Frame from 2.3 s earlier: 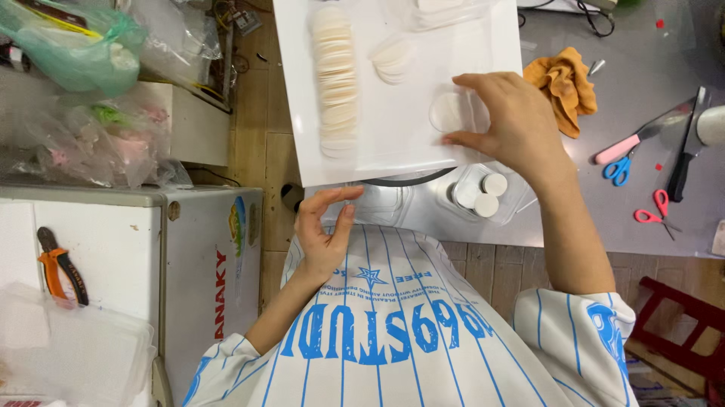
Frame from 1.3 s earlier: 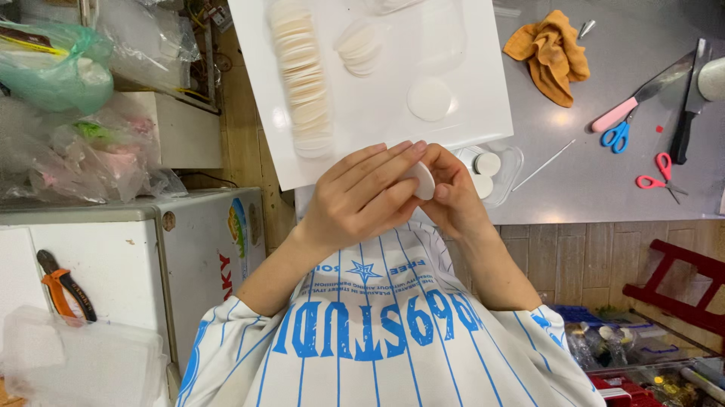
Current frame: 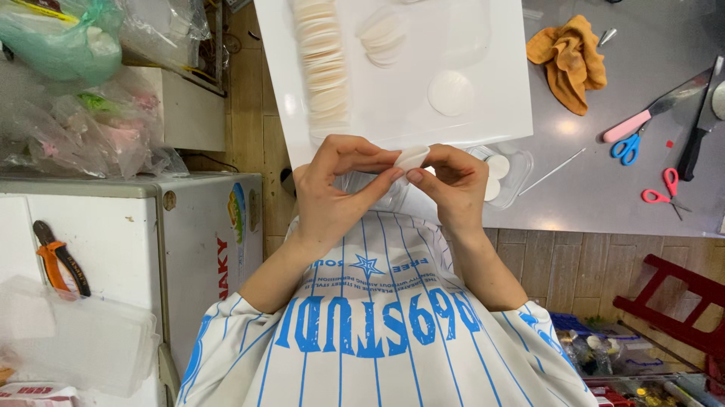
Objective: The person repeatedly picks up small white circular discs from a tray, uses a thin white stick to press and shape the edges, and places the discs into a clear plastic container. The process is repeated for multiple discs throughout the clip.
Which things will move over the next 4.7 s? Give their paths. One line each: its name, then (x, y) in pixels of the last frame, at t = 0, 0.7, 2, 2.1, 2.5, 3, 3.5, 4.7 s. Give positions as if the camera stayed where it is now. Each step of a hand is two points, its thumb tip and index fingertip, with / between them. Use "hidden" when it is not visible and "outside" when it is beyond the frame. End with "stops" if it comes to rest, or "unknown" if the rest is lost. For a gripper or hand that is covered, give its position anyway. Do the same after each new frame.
white square tray: (394, 47) (394, 47) (394, 47) (394, 47) (394, 47) (377, 39) (364, 38) (364, 38)
white paper disc: (412, 157) (387, 183) (375, 174) (380, 141) (391, 70) (371, 72) stops
white paper disc: (451, 93) (451, 93) (451, 93) (451, 93) (453, 109) (454, 126) (456, 139) (400, 171)
left hand: (396, 169)/(374, 149) (396, 195)/(388, 156) (355, 172)/(336, 177) (352, 170)/(336, 164) (343, 179)/(331, 172) (339, 185)/(331, 180) (386, 184)/(379, 168) (408, 190)/(395, 179)
right hand: (411, 172)/(413, 160) (392, 191)/(404, 188) (387, 170)/(387, 147) (399, 129)/(410, 116) (407, 53)/(419, 46) (416, 153)/(417, 79) (459, 137)/(471, 136) (416, 183)/(411, 169)

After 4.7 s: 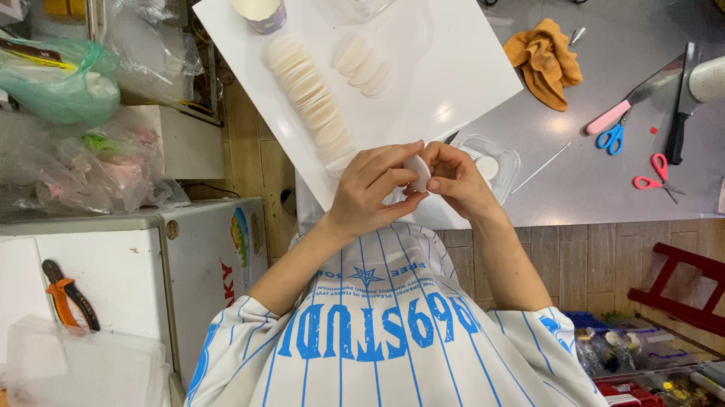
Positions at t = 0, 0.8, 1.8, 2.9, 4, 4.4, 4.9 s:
white paper disc: (418, 174) (413, 168) (413, 170) (394, 99) hidden hidden hidden
small bunch of folded white discs: (361, 64) (361, 64) (361, 64) (361, 64) (378, 102) (392, 116) (355, 141)
long row of folded white discs: (308, 97) (308, 97) (308, 97) (308, 97) (314, 74) (310, 68) (311, 80)
left hand: (422, 192)/(410, 183) (402, 168)/(387, 156) (392, 161)/(383, 161) (356, 170)/(330, 137) (341, 144)/(319, 86) (336, 134)/(327, 74) (360, 178)/(311, 109)
right hand: (429, 185)/(422, 172) (416, 167)/(415, 163) (413, 164)/(414, 161) (406, 97)/(417, 76) (402, 114)/(379, 84) (406, 113)/(401, 101) (370, 153)/(360, 115)

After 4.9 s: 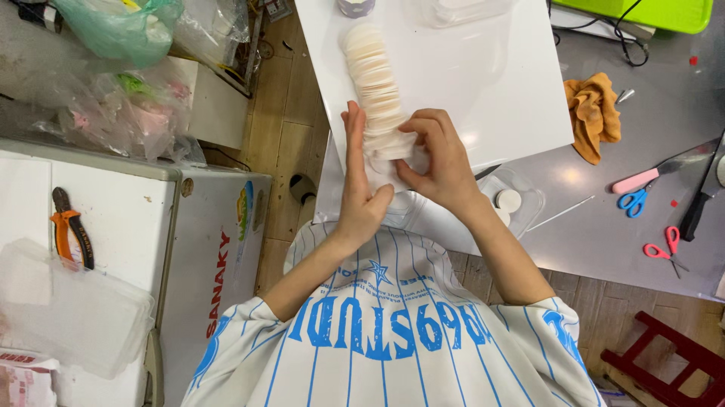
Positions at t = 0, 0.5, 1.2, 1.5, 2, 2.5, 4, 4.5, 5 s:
long row of folded white discs: (373, 81) (381, 86) (378, 72) (380, 55) (374, 71) stops
white paper disc: hidden hidden hidden hidden (477, 11) hidden (422, 177) (421, 166) (404, 172)
left hand: (386, 185)/(359, 107) (389, 165)/(373, 94) (373, 144)/(366, 69) (368, 123)/(378, 49) (366, 138)/(358, 95) (367, 150)/(365, 138) (365, 142)/(359, 133) (369, 157)/(364, 154) (407, 170)/(408, 141)
right hand: (400, 162)/(403, 124) (423, 131)/(438, 76) (439, 98)/(461, 44) (520, 25)/(527, 11) (488, 11)/outside outside (436, 177)/(436, 168) (436, 169)/(439, 161) (413, 186)/(424, 174)

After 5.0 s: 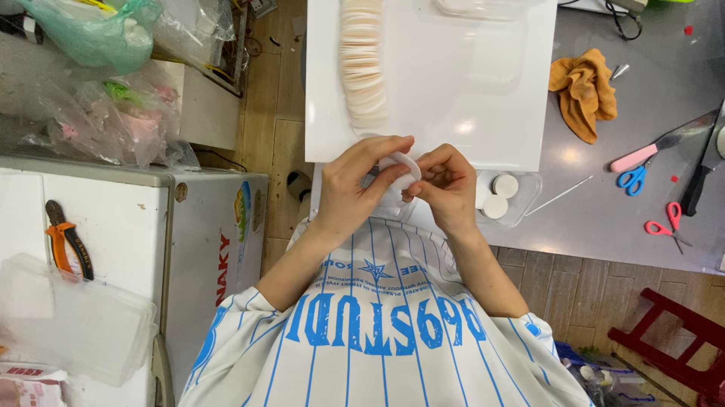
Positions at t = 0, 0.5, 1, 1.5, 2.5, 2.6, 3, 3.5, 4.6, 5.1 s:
white paper disc: (402, 170) (418, 191) (431, 177) (430, 185) (308, 204) (306, 206) (327, 200) (395, 189) (370, 201) (335, 179)
thin white brush: (558, 196) (558, 196) (558, 196) (558, 196) (558, 196) (558, 196) (558, 196) (558, 196) (600, 188) outside
loose white paper half-circles: hidden hidden hidden hidden hidden hidden (356, 228) (452, 43) stops
left hand: (405, 168)/(405, 137) (393, 176)/(412, 159) (423, 202)/(427, 179) (424, 208)/(416, 173) (311, 229)/(267, 189) (311, 229)/(268, 190) (326, 226)/(291, 183) (380, 207)/(374, 151) (355, 219)/(358, 183) (321, 202)/(318, 164)
right hand: (412, 182)/(422, 170) (453, 187)/(437, 183) (441, 174)/(450, 163) (441, 184)/(445, 169) (323, 212)/(323, 194) (326, 211)/(323, 197) (374, 226)/(366, 217) (419, 204)/(432, 189) (628, 175)/(630, 169) outside

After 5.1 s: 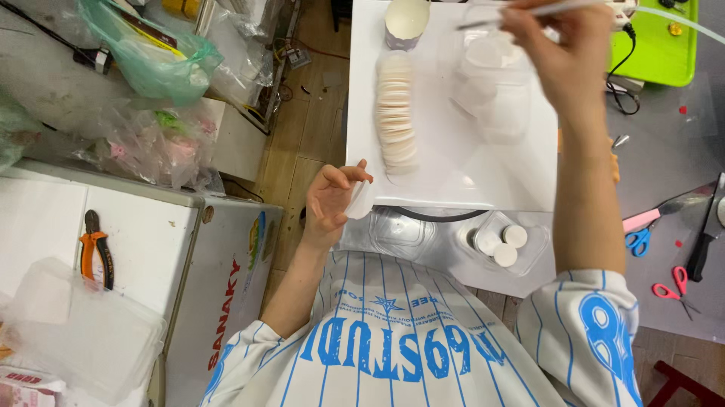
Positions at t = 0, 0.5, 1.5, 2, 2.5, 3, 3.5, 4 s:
white paper disc: (360, 200) (350, 202) (410, 219) (407, 232) (401, 210) (422, 213) (424, 220) (448, 221)
thin white brush: (542, 11) (543, 77) (548, 241) (538, 240) (530, 239) (523, 238) (539, 267) (493, 227)
left hand: (346, 219)/(346, 186) (333, 219)/(337, 186) (382, 221)/(403, 206) (387, 253)/(390, 183) (396, 232)/(388, 179) (415, 222)/(430, 186) (419, 231)/(431, 195) (426, 236)/(419, 191)

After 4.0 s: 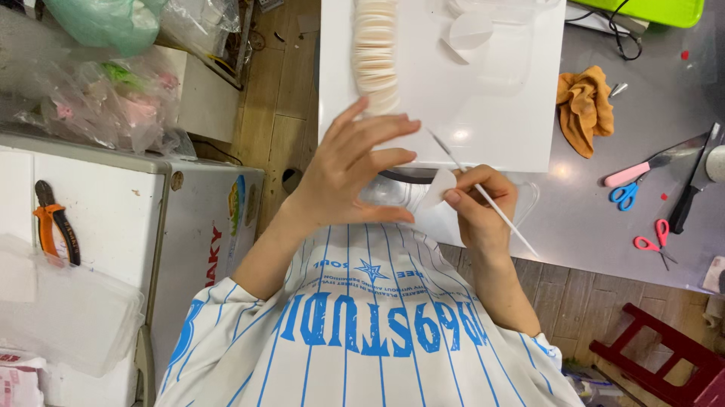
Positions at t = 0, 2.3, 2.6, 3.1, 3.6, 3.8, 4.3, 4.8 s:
white paper disc: (437, 190) (471, 145) (480, 120) (471, 129) (476, 129) (477, 132) (463, 161) (443, 172)
thin white brush: (484, 193) (514, 167) (537, 152) (527, 164) (523, 167) (522, 168) (518, 184) (485, 183)
right hand: (452, 193)/(460, 189) (476, 149)/(495, 149) (489, 130)/(516, 132) (475, 141)/(503, 142) (475, 143)/(502, 147) (473, 146)/(500, 154) (464, 164)/(491, 170) (451, 166)/(463, 165)

